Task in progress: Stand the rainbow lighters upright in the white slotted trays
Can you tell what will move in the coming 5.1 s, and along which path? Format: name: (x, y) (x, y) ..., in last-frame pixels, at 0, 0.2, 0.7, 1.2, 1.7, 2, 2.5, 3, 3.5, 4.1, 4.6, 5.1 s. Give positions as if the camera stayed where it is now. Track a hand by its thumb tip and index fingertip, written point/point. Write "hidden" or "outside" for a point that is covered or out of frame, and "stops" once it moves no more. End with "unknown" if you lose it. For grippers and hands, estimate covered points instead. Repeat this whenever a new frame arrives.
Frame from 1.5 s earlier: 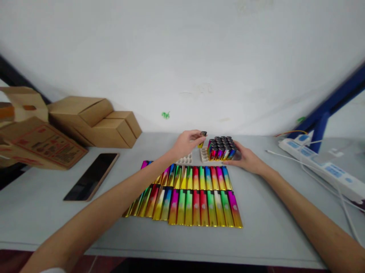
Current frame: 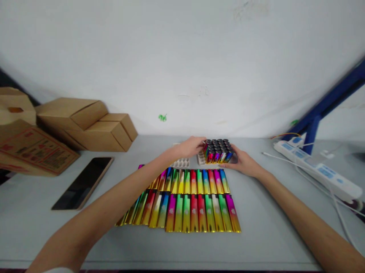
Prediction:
magenta and gold lighter: (233, 213) (233, 213) (233, 213) (248, 226) (264, 207) (229, 170) (202, 170) (202, 171) (194, 147) (200, 142) (200, 143) (202, 145)
left hand: (203, 148)/(209, 148) (201, 150)/(209, 147) (235, 211)/(234, 189) (274, 257)/(254, 217) (270, 212)/(274, 202) (244, 177)/(240, 173) (216, 169)/(204, 182) (212, 169)/(203, 182) (201, 148)/(199, 153) (205, 142)/(202, 139) (205, 142)/(202, 139) (205, 146)/(203, 143)

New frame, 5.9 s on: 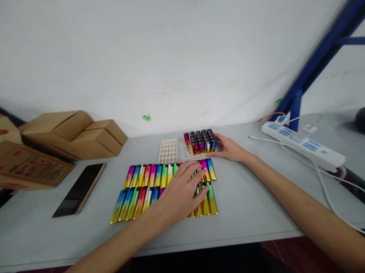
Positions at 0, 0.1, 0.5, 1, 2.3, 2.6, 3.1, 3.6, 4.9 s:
blue and gold lighter: (211, 169) (211, 169) (226, 181) (230, 174) (183, 168) (182, 166) (178, 160) (179, 154) (187, 140)
left hand: (207, 184)/(209, 170) (216, 192)/(215, 173) (236, 196)/(230, 185) (233, 177)/(224, 174) (191, 165)/(180, 180) (191, 163)/(181, 178) (186, 155)/(177, 170) (186, 154)/(184, 160) (189, 143)/(183, 140)

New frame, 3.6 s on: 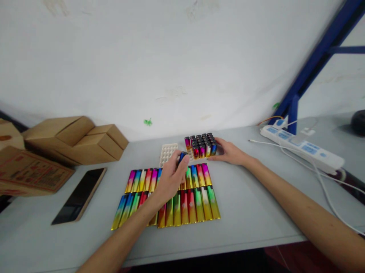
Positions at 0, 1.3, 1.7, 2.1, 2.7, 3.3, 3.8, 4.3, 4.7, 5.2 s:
blue and gold lighter: (181, 158) (188, 144) stops
magenta and gold lighter: (206, 174) (206, 174) (206, 174) (206, 174) (227, 170) (195, 161) (181, 169) (182, 169) (181, 168) (183, 147)
left hand: (188, 157)/(186, 164) (190, 147)/(184, 144) (190, 152)/(186, 147) (213, 186)/(211, 173) (226, 172)/(227, 162) (203, 162)/(201, 167) (191, 164)/(182, 180) (191, 163)/(182, 179) (190, 162)/(182, 177) (186, 143)/(186, 144)

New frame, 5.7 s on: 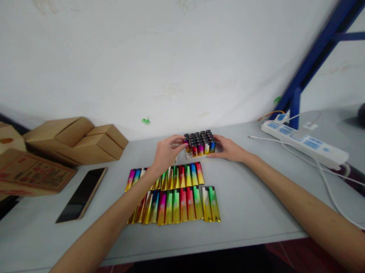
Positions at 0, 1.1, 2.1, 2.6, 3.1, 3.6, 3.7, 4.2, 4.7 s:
green and gold lighter: (214, 204) (215, 203) (189, 163) (183, 170) (180, 161) (184, 147) (185, 147) (187, 148) (188, 149)
left hand: (189, 145)/(187, 140) (224, 228)/(216, 188) (198, 163)/(195, 168) (191, 167)/(180, 180) (188, 158)/(184, 167) (186, 148)/(185, 144) (187, 148)/(185, 144) (190, 149)/(186, 145) (202, 191)/(197, 172)

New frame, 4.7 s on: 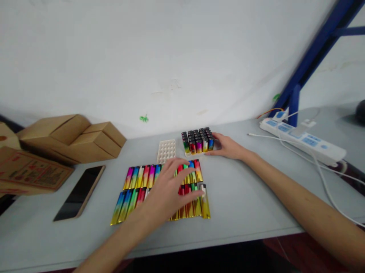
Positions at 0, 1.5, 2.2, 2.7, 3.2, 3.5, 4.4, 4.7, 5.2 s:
silver and gold lighter: (205, 202) (194, 157) (186, 164) (177, 144) (184, 147) (187, 149) (187, 149) (187, 149) (207, 136)
white slotted tray with lighters: (199, 148) (199, 146) (199, 148) (199, 148) (199, 148) (199, 149) (198, 148) (199, 148) (208, 142)
left hand: (200, 189)/(195, 170) (203, 158)/(205, 154) (193, 162)/(182, 174) (180, 146)/(180, 150) (186, 147)/(184, 143) (190, 150)/(187, 145) (190, 151)/(183, 152) (189, 153)/(185, 154) (166, 151)/(166, 152)
right hand: (206, 154)/(205, 135) (206, 154)/(205, 136) (206, 154)/(206, 137) (206, 154)/(205, 137) (206, 155)/(205, 136) (206, 154)/(205, 136) (206, 154)/(205, 136) (206, 154)/(205, 136) (214, 147)/(213, 129)

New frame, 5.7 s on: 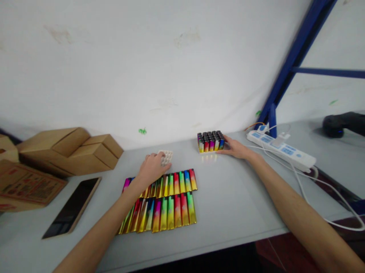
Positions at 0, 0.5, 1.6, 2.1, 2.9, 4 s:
red and gold lighter: (193, 180) (193, 180) (193, 180) (196, 178) (174, 162) (167, 172)
empty white slotted tray: (165, 158) (174, 152) (182, 159) (184, 159) (185, 163) (181, 163)
left hand: (169, 163)/(165, 157) (176, 159)/(173, 145) (202, 191)/(200, 171) (203, 189)/(201, 170) (178, 165)/(178, 159) (173, 168)/(168, 181)
right hand: (216, 153)/(216, 135) (224, 137)/(223, 132) (194, 167)/(188, 153) (194, 167)/(188, 153) (194, 172)/(193, 150) (196, 172)/(197, 148)

